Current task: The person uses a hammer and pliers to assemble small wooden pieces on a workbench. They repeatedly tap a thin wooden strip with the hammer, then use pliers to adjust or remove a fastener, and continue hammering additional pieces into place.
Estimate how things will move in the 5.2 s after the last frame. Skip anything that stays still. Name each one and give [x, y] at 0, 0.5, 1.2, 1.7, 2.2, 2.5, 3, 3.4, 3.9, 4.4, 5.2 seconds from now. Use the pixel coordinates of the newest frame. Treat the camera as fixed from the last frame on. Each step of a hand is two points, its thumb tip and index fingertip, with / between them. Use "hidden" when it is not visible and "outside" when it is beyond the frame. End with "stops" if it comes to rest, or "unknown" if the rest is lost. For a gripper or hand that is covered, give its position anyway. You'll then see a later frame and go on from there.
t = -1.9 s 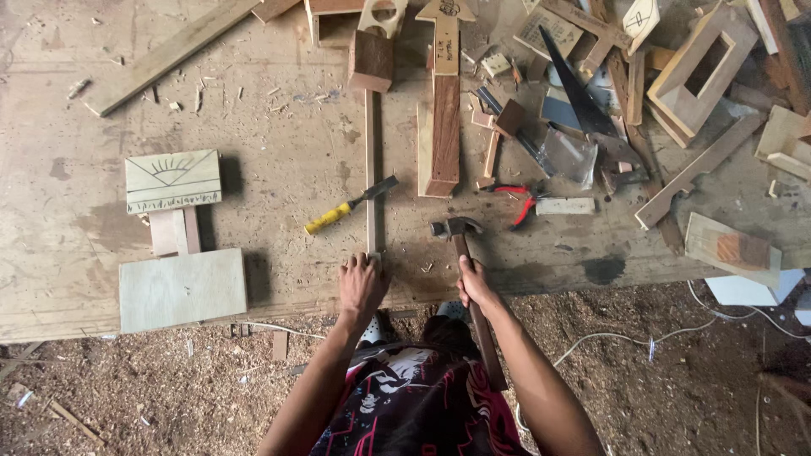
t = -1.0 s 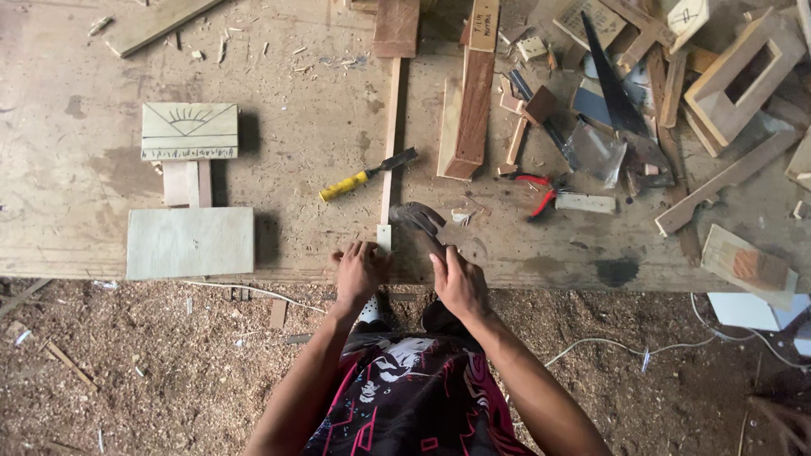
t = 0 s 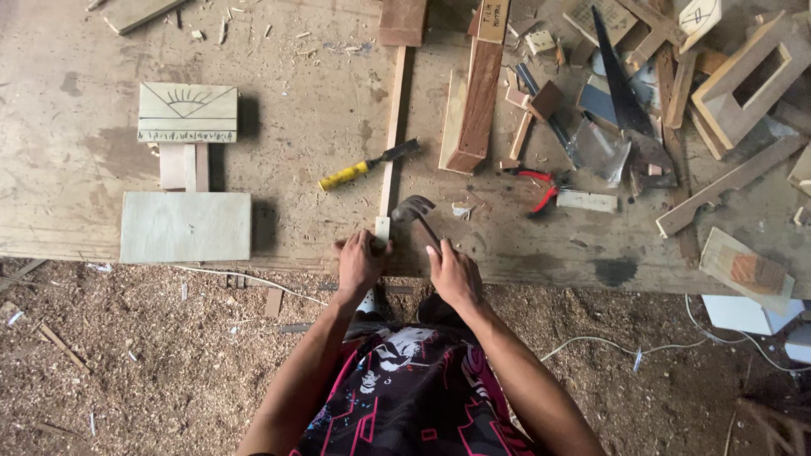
claw hammer with wooden handle: [428, 233] [450, 243] [450, 244] [456, 244] [455, 241] [454, 241] [459, 241] [458, 242] [458, 242] [455, 242] [415, 240]
thin wooden strip with end blocks: [394, 124] [394, 124] [394, 124] [394, 124] [394, 124] [386, 128] [394, 125] [383, 122] [381, 122] [380, 123] [369, 122]
left hand: [390, 244]/[373, 244] [390, 247]/[374, 245] [390, 254]/[372, 244] [383, 251]/[372, 251] [393, 224]/[375, 239] [366, 228]/[355, 239] [381, 227]/[370, 239] [390, 227]/[384, 243] [394, 247]/[379, 219] [384, 246]/[374, 220] [367, 236]/[362, 243]
right hand: [430, 249]/[439, 253] [454, 260]/[461, 260] [452, 260]/[459, 265] [457, 257]/[463, 264] [457, 256]/[462, 263] [455, 256]/[462, 262] [458, 254]/[460, 266] [457, 254]/[459, 265] [456, 253]/[461, 262] [452, 253]/[460, 260] [423, 251]/[424, 259]

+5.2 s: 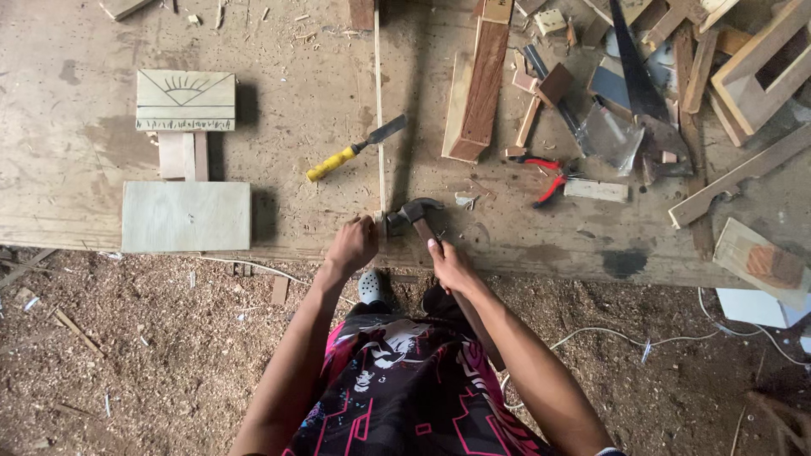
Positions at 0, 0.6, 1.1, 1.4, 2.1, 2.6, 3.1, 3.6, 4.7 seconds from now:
claw hammer with wooden handle: [424, 232] [456, 219] [446, 225] [443, 237] [434, 229] [467, 232] [475, 231] [472, 226] [481, 221]
thin wooden strip with end blocks: [380, 111] [388, 109] [389, 106] [397, 108] [387, 108] [392, 107] [391, 112] [398, 111] [406, 112]
left hand: [376, 227]/[371, 234] [394, 227]/[388, 231] [392, 219]/[388, 234] [393, 220]/[391, 231] [387, 220]/[383, 227] [401, 216]/[399, 230] [422, 234]/[398, 234] [418, 234]/[404, 238] [414, 232]/[401, 224]
right hand: [432, 244]/[433, 251] [456, 221]/[454, 237] [451, 234]/[450, 240] [445, 245]/[444, 261] [442, 242]/[443, 256] [456, 256]/[468, 249] [475, 252]/[484, 247] [473, 246]/[481, 240] [475, 241]/[478, 239]

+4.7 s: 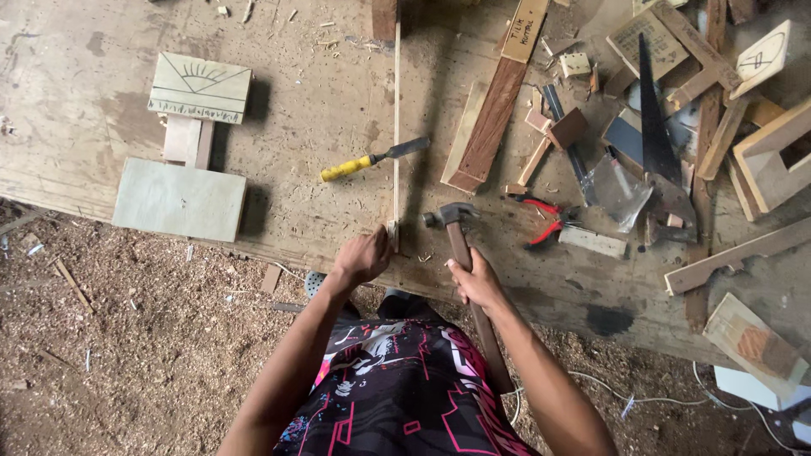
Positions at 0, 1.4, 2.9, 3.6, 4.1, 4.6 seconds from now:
claw hammer with wooden handle: [459, 243] [429, 249] [462, 238] stops
left hand: [390, 244]/[380, 234] [393, 250]/[389, 246] [399, 239]/[377, 219] [394, 238]/[373, 226] [395, 256]/[398, 239] [356, 251]/[363, 254]
right hand: [449, 263]/[455, 260] [439, 272]/[446, 258] [463, 258]/[467, 248] stops

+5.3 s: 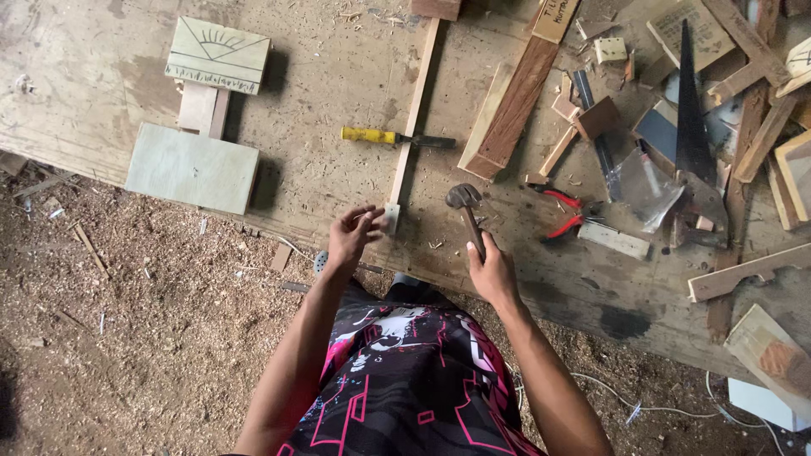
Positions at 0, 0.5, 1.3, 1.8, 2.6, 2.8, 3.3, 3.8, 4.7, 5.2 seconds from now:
claw hammer with wooden handle: [471, 225] [453, 236] [430, 246] [431, 244] [430, 240] [431, 239] [429, 240] [430, 243] [433, 241] [428, 235]
left hand: [369, 213]/[372, 204] [371, 222]/[373, 218] [390, 241]/[368, 237] [390, 239]/[366, 232] [373, 214]/[379, 207] [377, 217]/[383, 203] [379, 217]/[387, 208] [379, 218]/[384, 211] stops
right hand: [470, 245]/[474, 240] [455, 254]/[461, 253] [433, 257]/[443, 242] [431, 255]/[442, 240] [431, 252]/[445, 239] [431, 254]/[446, 238] [430, 254]/[446, 238] [427, 255]/[447, 237] [433, 257]/[451, 242] [429, 252]/[440, 257]

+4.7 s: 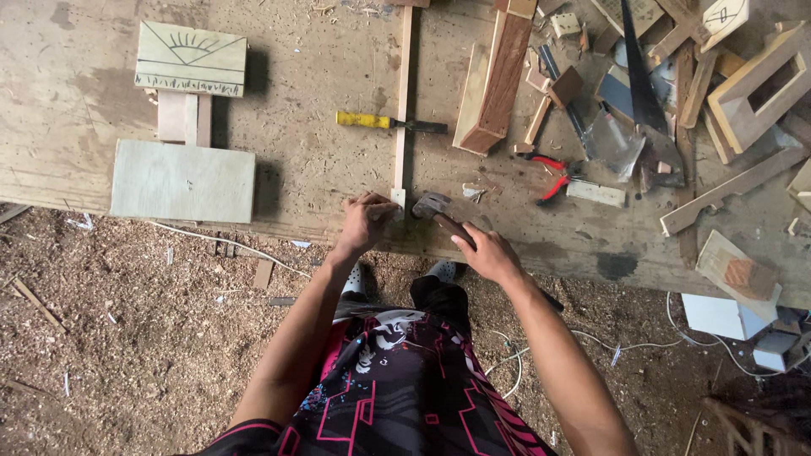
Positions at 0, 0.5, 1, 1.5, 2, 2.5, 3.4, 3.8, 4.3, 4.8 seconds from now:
right hand: [455, 239]/[465, 223] [453, 235]/[461, 239] [446, 233]/[453, 234] [446, 241]/[453, 239] [445, 239]/[452, 238] [445, 239]/[451, 239] [446, 236]/[454, 230] [444, 243]/[453, 244] stops

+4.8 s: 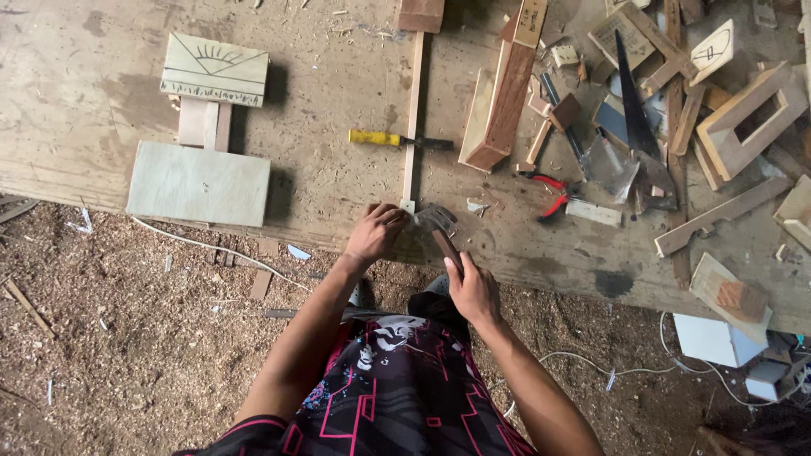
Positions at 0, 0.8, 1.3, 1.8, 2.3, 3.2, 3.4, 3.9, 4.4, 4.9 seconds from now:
claw hammer with wooden handle: [445, 242] [441, 241] [446, 239] [444, 231] [448, 232] [449, 236] [450, 227] [428, 213] [430, 202] [437, 193]
left hand: [399, 230]/[408, 216] [407, 234]/[408, 202] [409, 231]/[408, 201] [406, 231]/[407, 200] [408, 231]/[406, 197] [416, 232]/[397, 225] [412, 232]/[392, 223] [397, 230]/[381, 226] [405, 247]/[365, 243] [408, 238]/[373, 234]
right hand: [448, 259]/[455, 260] [445, 261]/[452, 260] [450, 258]/[453, 260] [450, 252]/[454, 253] [450, 253]/[458, 250] [453, 255]/[459, 252] [455, 247]/[460, 246] [449, 226]/[450, 217] [452, 209]/[458, 208] [456, 205]/[461, 201]

